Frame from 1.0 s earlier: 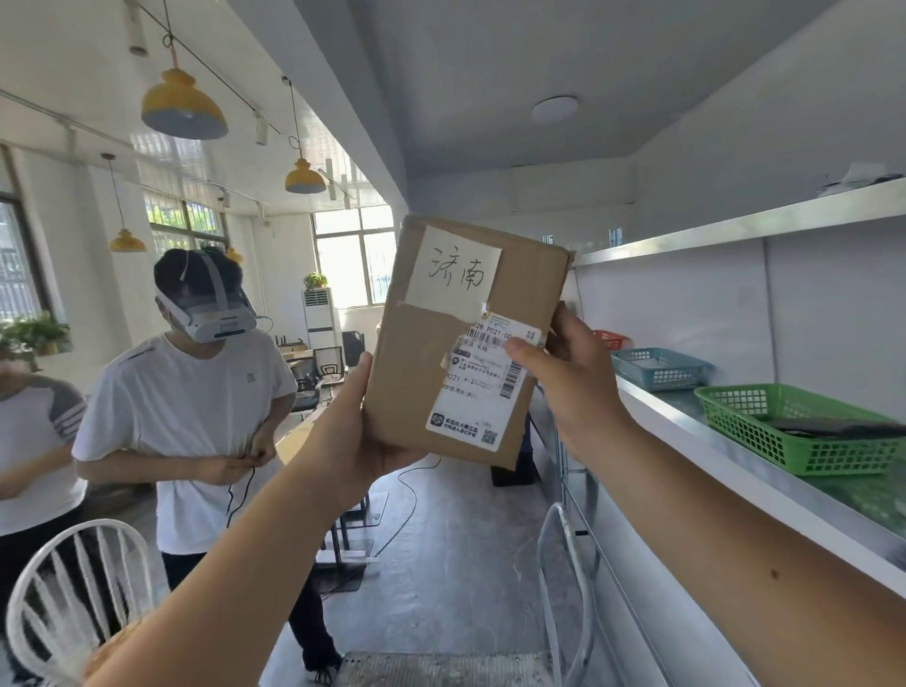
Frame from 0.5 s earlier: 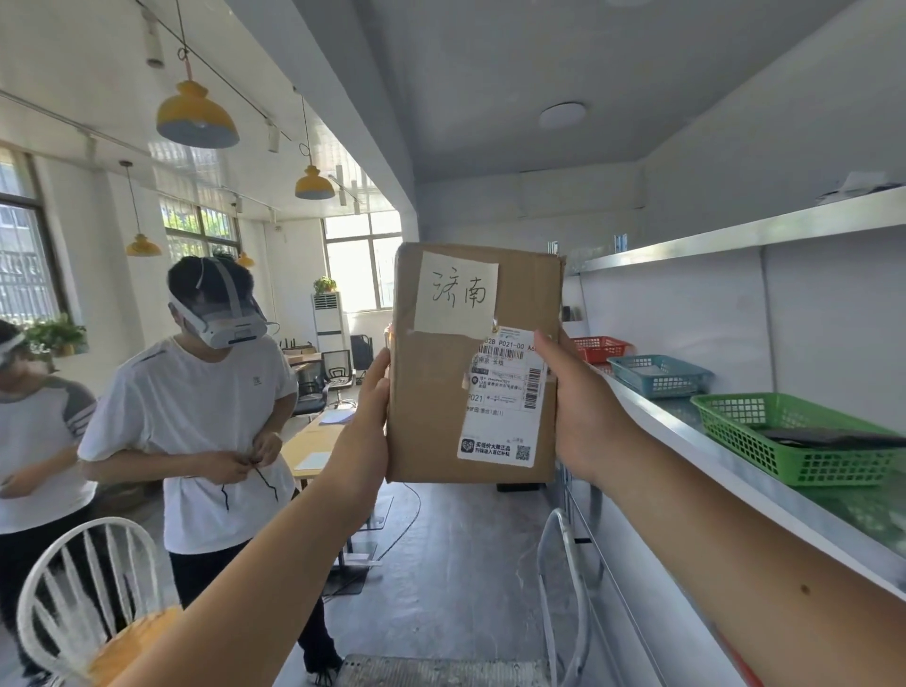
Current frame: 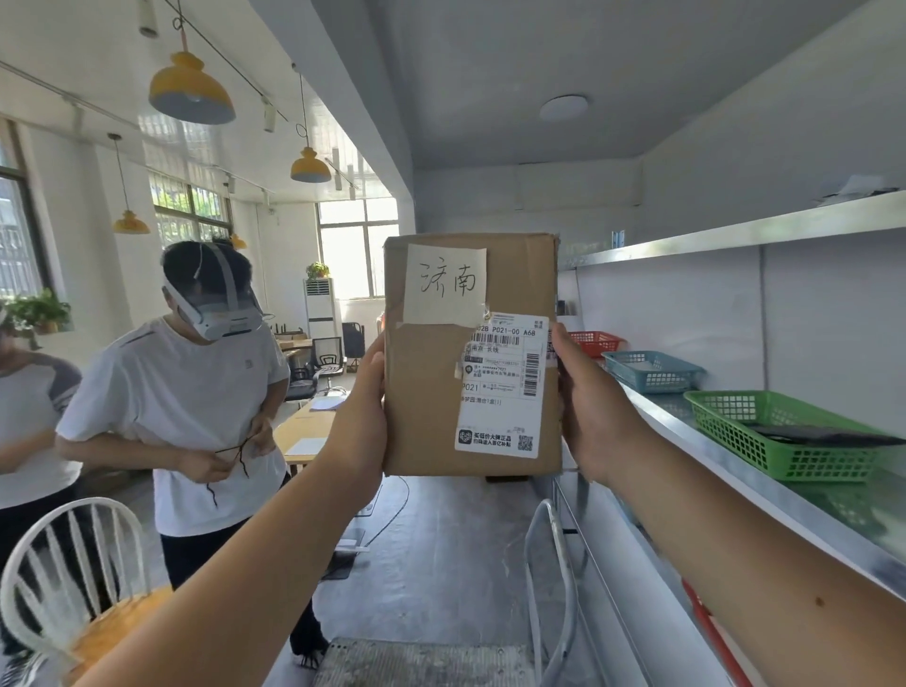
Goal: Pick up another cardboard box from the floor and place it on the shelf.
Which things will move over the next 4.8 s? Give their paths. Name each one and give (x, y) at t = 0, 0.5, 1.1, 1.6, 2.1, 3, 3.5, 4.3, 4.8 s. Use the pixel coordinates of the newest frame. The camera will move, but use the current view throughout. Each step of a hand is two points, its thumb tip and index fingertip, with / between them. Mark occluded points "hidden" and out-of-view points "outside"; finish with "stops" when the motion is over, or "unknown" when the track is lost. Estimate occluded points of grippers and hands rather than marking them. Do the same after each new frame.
cardboard box with 济南 note: (471, 356) (451, 359) (552, 404) (771, 467) hidden hidden hidden hidden hidden
left hand: (379, 354)/(412, 343) (362, 341)/(405, 346) (464, 378)/(507, 384) (640, 413)/(707, 433) outside unknown
right hand: (548, 323)/(509, 337) (519, 336)/(494, 343) (638, 395)/(613, 392) outside unknown

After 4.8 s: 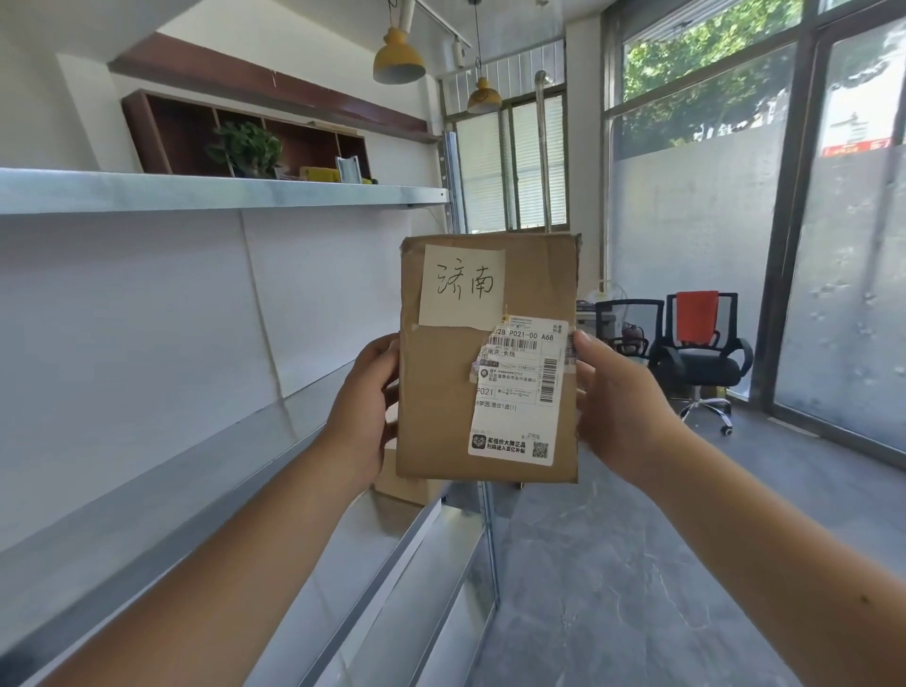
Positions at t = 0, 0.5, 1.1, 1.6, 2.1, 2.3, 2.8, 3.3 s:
cardboard box with 济南 note: (488, 360) (491, 324) (433, 303) (406, 313) stops
left hand: (400, 340)/(420, 341) (424, 306)/(449, 316) (383, 277)/(408, 297) (372, 280)/(374, 295) (383, 293)/(376, 302) (384, 290)/(375, 304) (386, 300)/(384, 304) (377, 287)/(361, 277)
right hand: (574, 338)/(546, 339) (550, 314)/(529, 320) (473, 299)/(463, 311) (434, 302)/(430, 329) (418, 329)/(421, 338) (419, 332)/(423, 339) (420, 331)/(418, 337) (424, 310)/(422, 317)

